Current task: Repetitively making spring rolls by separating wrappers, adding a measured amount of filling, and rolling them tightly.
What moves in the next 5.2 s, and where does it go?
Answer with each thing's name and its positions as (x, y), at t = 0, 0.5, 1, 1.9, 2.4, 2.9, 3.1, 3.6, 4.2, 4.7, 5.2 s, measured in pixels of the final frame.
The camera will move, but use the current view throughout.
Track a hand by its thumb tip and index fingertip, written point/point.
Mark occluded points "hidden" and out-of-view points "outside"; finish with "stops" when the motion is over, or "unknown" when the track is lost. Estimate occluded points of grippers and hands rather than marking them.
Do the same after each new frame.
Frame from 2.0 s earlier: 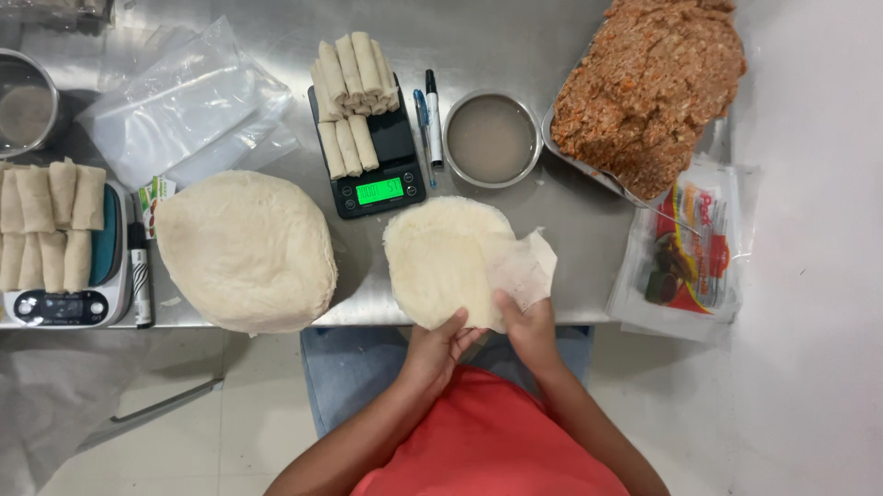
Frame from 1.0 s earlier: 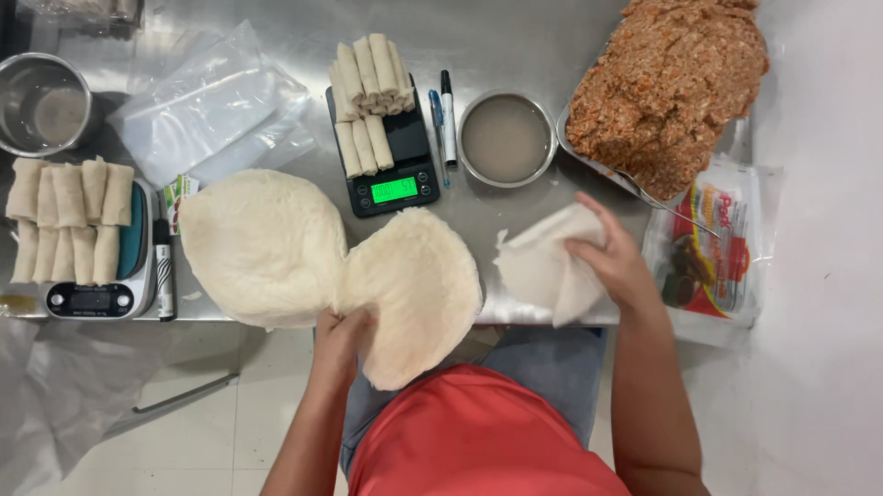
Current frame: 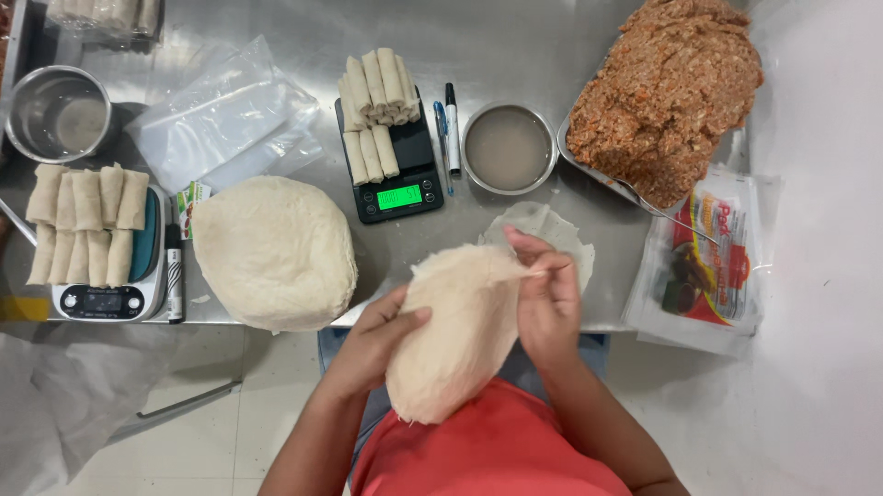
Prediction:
thin stack of round wrappers: (453, 331) (346, 266) (279, 256) stops
single spring roll wrapper: (544, 240) (544, 240) (527, 258) (509, 257) (503, 271) (494, 267) stops
metal fork: (671, 218) (671, 218) (671, 218) (671, 218) (660, 213) (680, 194) (669, 203) (679, 227) (524, 304) (546, 300) (544, 300)
torn wrapper scrap: (513, 269) (603, 260) hidden hidden (506, 297) (506, 297) (506, 297) (506, 297) hidden hidden hidden
small portion of meat filling: hidden hidden hidden hidden hidden hidden hidden (635, 203) (476, 303) (497, 306) (495, 304)
left hand: (431, 311)/(442, 281) (288, 288)/(277, 270) (486, 286)/(501, 275) (478, 318)/(468, 312) (458, 285)/(455, 281) (486, 316)/(490, 311) (479, 326)/(482, 323) (477, 332)/(482, 326) (482, 318)/(478, 315) (504, 317)/(489, 313) (501, 315)/(488, 314)
right hand: (539, 270)/(533, 275) (619, 240)/(604, 234) (492, 302)/(498, 288) (494, 299)/(475, 266) (668, 218)/(668, 217) (713, 224)/(695, 214) (695, 238)/(683, 223) (678, 236)/(683, 235) (535, 313)/(531, 307) (571, 309)/(568, 309) (565, 303)/(563, 304)

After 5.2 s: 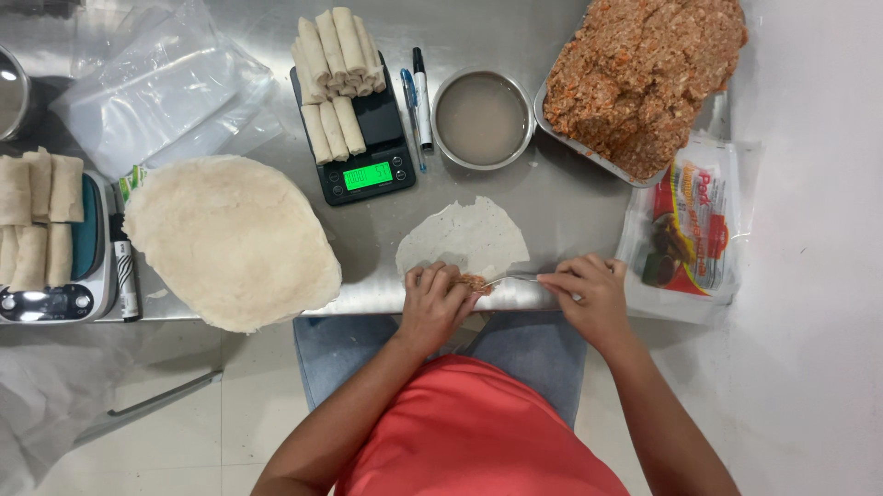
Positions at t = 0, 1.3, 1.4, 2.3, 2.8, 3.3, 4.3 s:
single spring roll wrapper: (462, 247) (462, 240) (461, 238) (479, 236) (480, 236) (470, 237) (466, 231)
metal fork: (521, 277) (673, 199) stops
left hand: (478, 294)/(465, 293) (462, 279)/(459, 275) (464, 281)/(462, 276) (455, 278)/(455, 259) (462, 271)/(483, 266) (458, 279)/(475, 281) (454, 260)/(459, 250)
right hand: (544, 278)/(541, 280) (473, 281)/(470, 274) (472, 285)/(474, 279) (470, 278)/(455, 278) (495, 275)/(486, 266) (486, 276)/(482, 254) (479, 259)/(471, 245)

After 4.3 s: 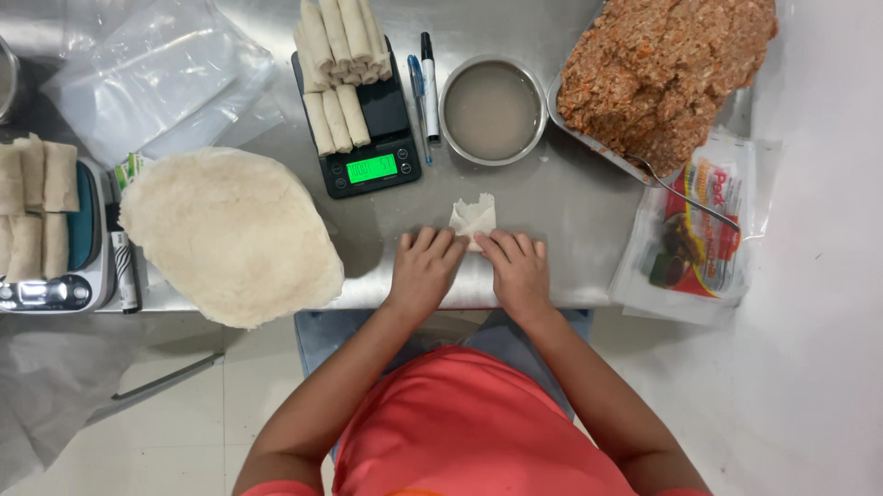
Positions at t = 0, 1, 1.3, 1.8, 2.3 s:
single spring roll wrapper: (472, 223) (469, 240) (469, 244) (474, 235) (477, 235)
left hand: (459, 253)/(464, 243) (464, 286)/(477, 255) (465, 286)/(479, 257) (471, 259)/(485, 244) (461, 252)/(473, 243)
right hand: (485, 252)/(477, 238) (540, 202)/(498, 177) (488, 233)/(455, 225) (530, 240)/(485, 229) (486, 264)/(477, 254)

